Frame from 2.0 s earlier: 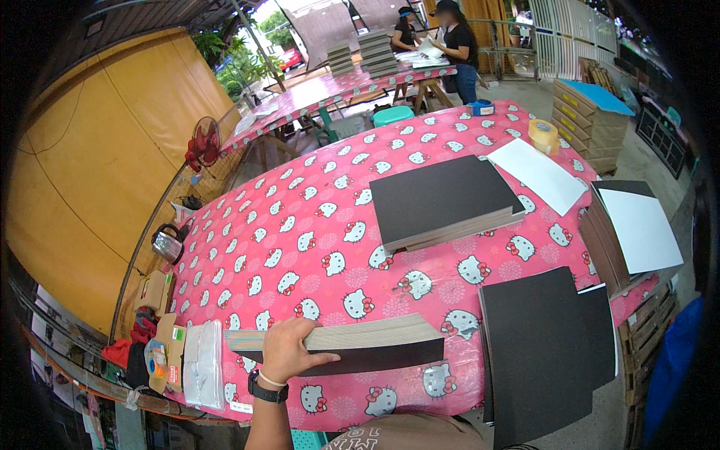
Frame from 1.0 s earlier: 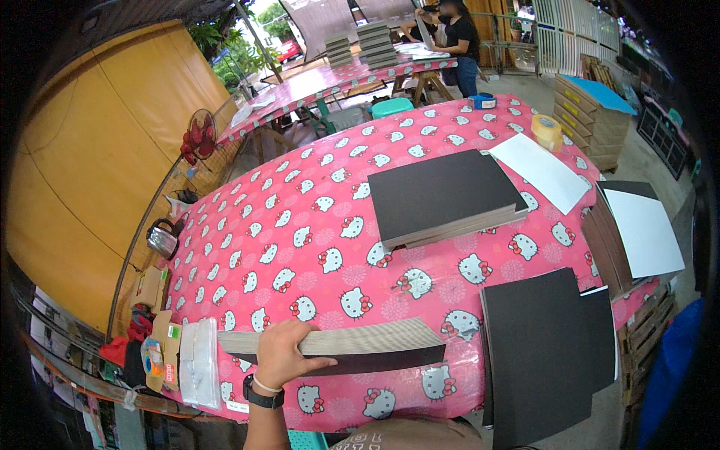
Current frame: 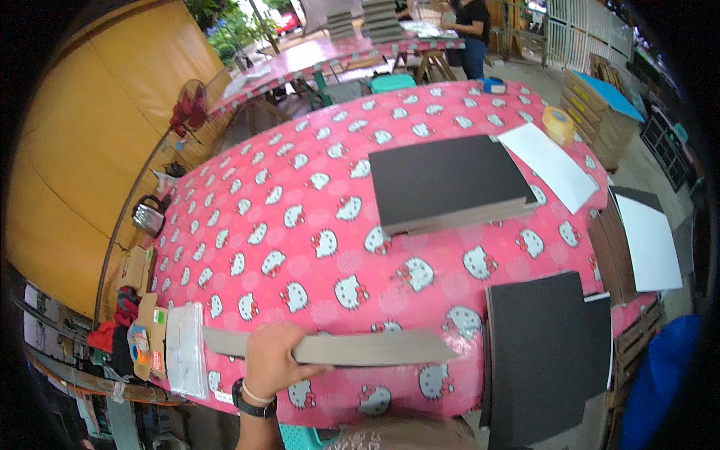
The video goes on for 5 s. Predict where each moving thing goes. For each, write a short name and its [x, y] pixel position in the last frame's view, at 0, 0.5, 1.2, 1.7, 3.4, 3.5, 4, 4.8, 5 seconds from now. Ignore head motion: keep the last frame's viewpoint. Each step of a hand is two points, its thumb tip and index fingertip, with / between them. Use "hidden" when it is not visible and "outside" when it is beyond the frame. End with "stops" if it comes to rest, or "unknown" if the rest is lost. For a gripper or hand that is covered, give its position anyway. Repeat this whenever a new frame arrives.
stack of black boards: [335, 349] [340, 360] [328, 352] [337, 344] [454, 175] [455, 175] [468, 169] stops
stack of black boards: [538, 358] [538, 358] [538, 358] [538, 358] [538, 358] [538, 358] [538, 358] [528, 305] [535, 302]
left hand: [326, 363]/[309, 336] [328, 371]/[309, 341] [240, 364]/[212, 338] [282, 365]/[267, 342] [403, 176]/[383, 179] [402, 177]/[377, 177] [359, 249]/[359, 249] [484, 266]/[484, 263] [483, 241]/[483, 239]

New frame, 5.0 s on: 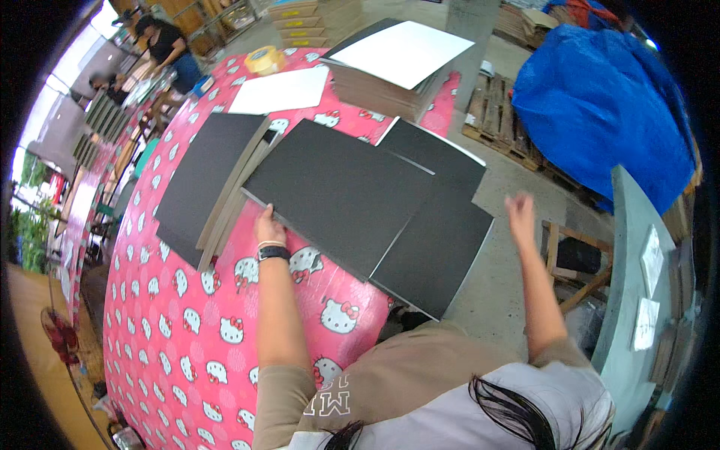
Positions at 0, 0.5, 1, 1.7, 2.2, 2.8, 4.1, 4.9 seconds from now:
stack of black boards: [338, 193] [409, 217] [421, 217] [408, 204] [401, 231] [402, 251] [269, 319] [268, 326]
left hand: [270, 201]/[271, 199] [325, 243]/[315, 237] [300, 233]/[297, 227] [374, 250]/[347, 245] [336, 250]/[326, 241] [334, 295]/[313, 259] [241, 392]/[216, 373] [209, 406]/[198, 385]
right hand: [504, 200]/[515, 195] [462, 242]/[451, 238] [469, 227]/[478, 218] [470, 160]/[470, 163] [471, 201]/[474, 205] [479, 219]/[474, 208] [343, 255]/[324, 222] [352, 257]/[331, 210]

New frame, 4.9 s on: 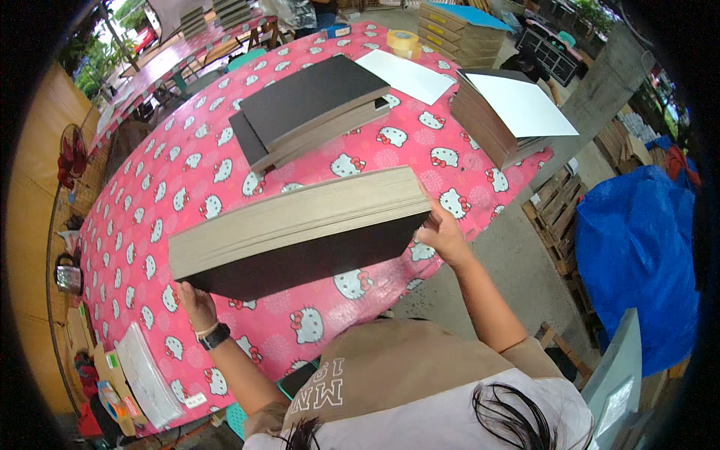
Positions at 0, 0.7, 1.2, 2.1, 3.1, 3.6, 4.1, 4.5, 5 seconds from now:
stack of black boards: [304, 240] [314, 247] [304, 253] [323, 245] [321, 252] stops
left hand: [180, 286]/[181, 262] [182, 259]/[193, 239] [170, 277]/[175, 260] [297, 242]/[268, 218] stops
right hand: [413, 227]/[414, 182] [417, 238]/[416, 205] [400, 244]/[392, 207] [430, 267]/[444, 218] [442, 272]/[444, 227] [448, 268]/[441, 222] [441, 272]/[441, 225] [454, 264]/[443, 220] [450, 269]/[439, 217]

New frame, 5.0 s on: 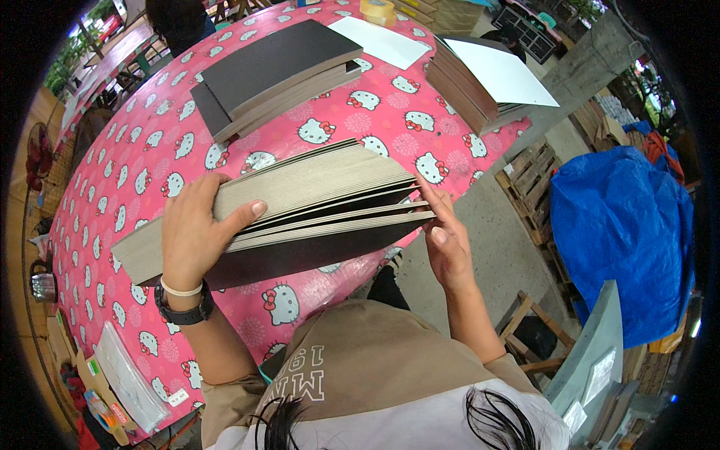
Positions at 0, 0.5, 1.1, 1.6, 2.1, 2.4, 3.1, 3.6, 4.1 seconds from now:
right hand: [436, 234]/[419, 178] [426, 238]/[419, 183] [436, 218]/[415, 174] [430, 223]/[418, 182] [433, 223]/[410, 171] [423, 227]/[413, 184] [432, 220]/[408, 176] [434, 217]/[407, 169] [435, 207]/[403, 167]

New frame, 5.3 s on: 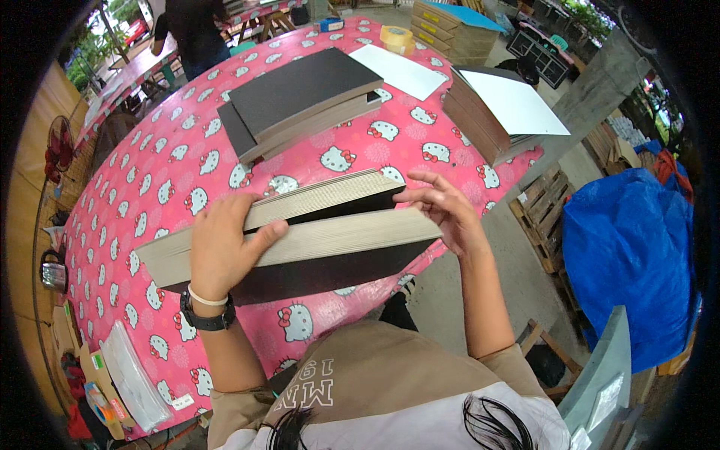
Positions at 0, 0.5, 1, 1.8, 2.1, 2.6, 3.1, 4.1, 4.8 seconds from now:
stack of black boards: [313, 252] [367, 260] [322, 262] [293, 263] [302, 253] [274, 154] [303, 92] [298, 86] [298, 86]
stack of black boards: [304, 202] [296, 188] [434, 189] [432, 182] [432, 182] [432, 182] [432, 182] [432, 182] [453, 170]
left hand: [280, 228]/[254, 199] [302, 283]/[298, 241] [297, 297]/[289, 249] [200, 294]/[165, 270] [227, 289]/[211, 264] [192, 192]/[190, 185] [243, 98]/[236, 118] [217, 110]/[211, 114] [372, 158]/[360, 145]
right hand: [437, 190]/[411, 176] [364, 181]/[360, 153] [501, 195]/[498, 197] [391, 261]/[395, 234] [396, 256]/[403, 229] [377, 156]/[381, 142] [363, 69]/[375, 61] [382, 100]/[388, 84] [499, 217]/[502, 219]

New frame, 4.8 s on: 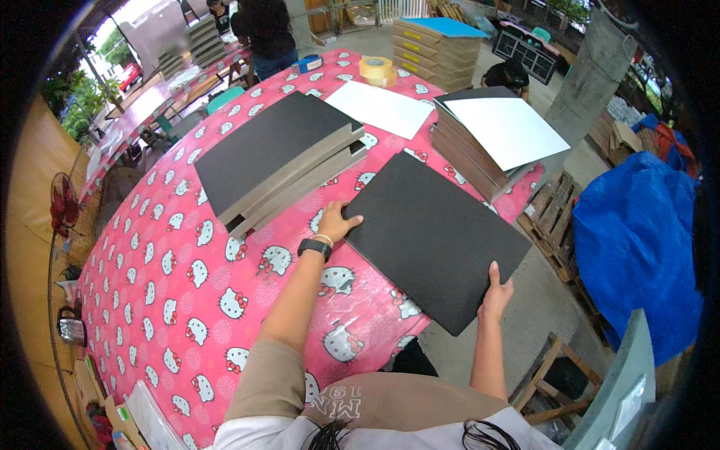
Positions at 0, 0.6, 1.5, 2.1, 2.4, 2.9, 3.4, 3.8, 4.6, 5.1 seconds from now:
stack of black boards: [433, 238] [383, 279] [351, 295] [350, 297] [347, 303] [351, 297] [343, 297] [333, 306] [329, 309] [367, 292]
white sheet: [506, 129] [506, 129] [506, 129] [508, 156] [450, 176] [434, 97] [395, 72] [435, 112] [443, 233] [443, 233]
left hand: [357, 216]/[345, 202] [288, 285]/[271, 258] [277, 308]/[274, 307] [274, 308]/[277, 310] [279, 305]/[276, 308] [280, 313]/[276, 313] [273, 319]/[267, 320] [266, 336]/[260, 335] [265, 313]/[239, 310] [475, 153]/[454, 158]
right hand: [494, 263]/[499, 261] [458, 277]/[469, 248] [501, 166]/[497, 164] [507, 192]/[514, 176] [506, 218]/[506, 193] [494, 100]/[489, 80] [423, 64]/[415, 53] [497, 125]/[486, 105] [522, 201]/[523, 196] [545, 131]/[544, 137]

